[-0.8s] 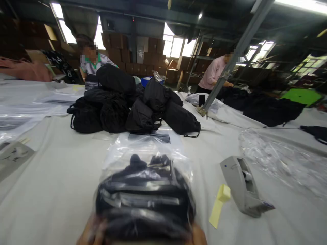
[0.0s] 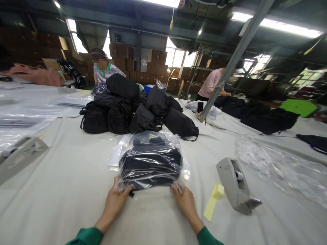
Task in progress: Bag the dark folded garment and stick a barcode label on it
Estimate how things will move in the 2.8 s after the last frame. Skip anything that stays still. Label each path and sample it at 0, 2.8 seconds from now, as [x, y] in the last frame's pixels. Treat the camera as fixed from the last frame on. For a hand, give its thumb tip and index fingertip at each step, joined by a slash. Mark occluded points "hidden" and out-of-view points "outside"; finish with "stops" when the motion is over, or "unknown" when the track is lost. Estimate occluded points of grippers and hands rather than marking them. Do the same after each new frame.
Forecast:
clear plastic bag: [150, 163] [148, 157]
left hand: [131, 184]/[125, 176] [126, 191]/[126, 192]
right hand: [173, 184]/[173, 185] [158, 165]/[156, 169]

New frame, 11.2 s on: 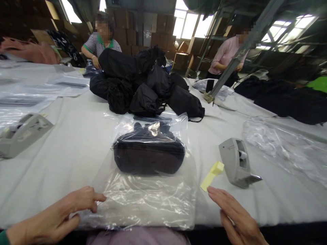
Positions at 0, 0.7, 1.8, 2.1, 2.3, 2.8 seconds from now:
clear plastic bag: [147, 177] [150, 172] [151, 147] [152, 143] [150, 141] [153, 140]
left hand: [82, 206]/[101, 203] [116, 230]/[135, 184] [119, 139]/[126, 140] [119, 139]/[125, 144] [121, 140]/[125, 145] [157, 144]/[159, 136]
right hand: [217, 208]/[205, 193] [179, 214]/[173, 215] [197, 141]/[193, 146] [201, 137]/[195, 141] [189, 128]/[185, 134] [189, 134]/[184, 136]

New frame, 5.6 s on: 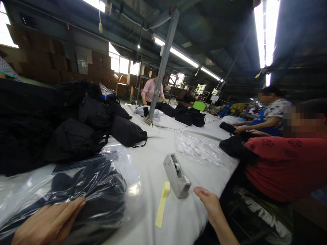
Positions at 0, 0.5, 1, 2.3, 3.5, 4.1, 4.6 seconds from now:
dark folded garment: hidden hidden [68, 206] [77, 204] stops
clear plastic bag: hidden hidden [72, 203] [61, 206] [62, 203] [63, 204] [66, 203]
right hand: [193, 188]/[193, 189] [191, 192]/[190, 194] [193, 197]/[192, 200] [104, 186]/[109, 182] [113, 179]/[115, 171] [104, 180]/[110, 184] [111, 171]/[114, 178]

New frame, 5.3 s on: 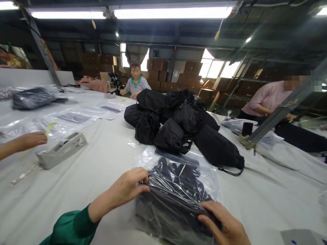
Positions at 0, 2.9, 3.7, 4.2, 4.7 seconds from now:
dark folded garment: [176, 199] [173, 207] [173, 207] [173, 207] [170, 197]
clear plastic bag: [176, 199] [172, 207] [161, 209] [164, 202] [161, 194]
left hand: [146, 186]/[144, 185] [145, 183]/[145, 181] [142, 179]/[143, 181] [145, 193]/[142, 185] [144, 198]/[142, 188]
right hand: [202, 213]/[201, 203] outside [149, 183]/[151, 182] [149, 182]/[141, 174] [152, 193]/[150, 186]

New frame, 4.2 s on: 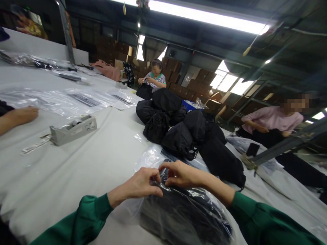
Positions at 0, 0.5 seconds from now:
dark folded garment: [184, 211] [181, 202]
clear plastic bag: [181, 208] [180, 199]
right hand: [166, 184]/[159, 174] [172, 196]/[169, 188]

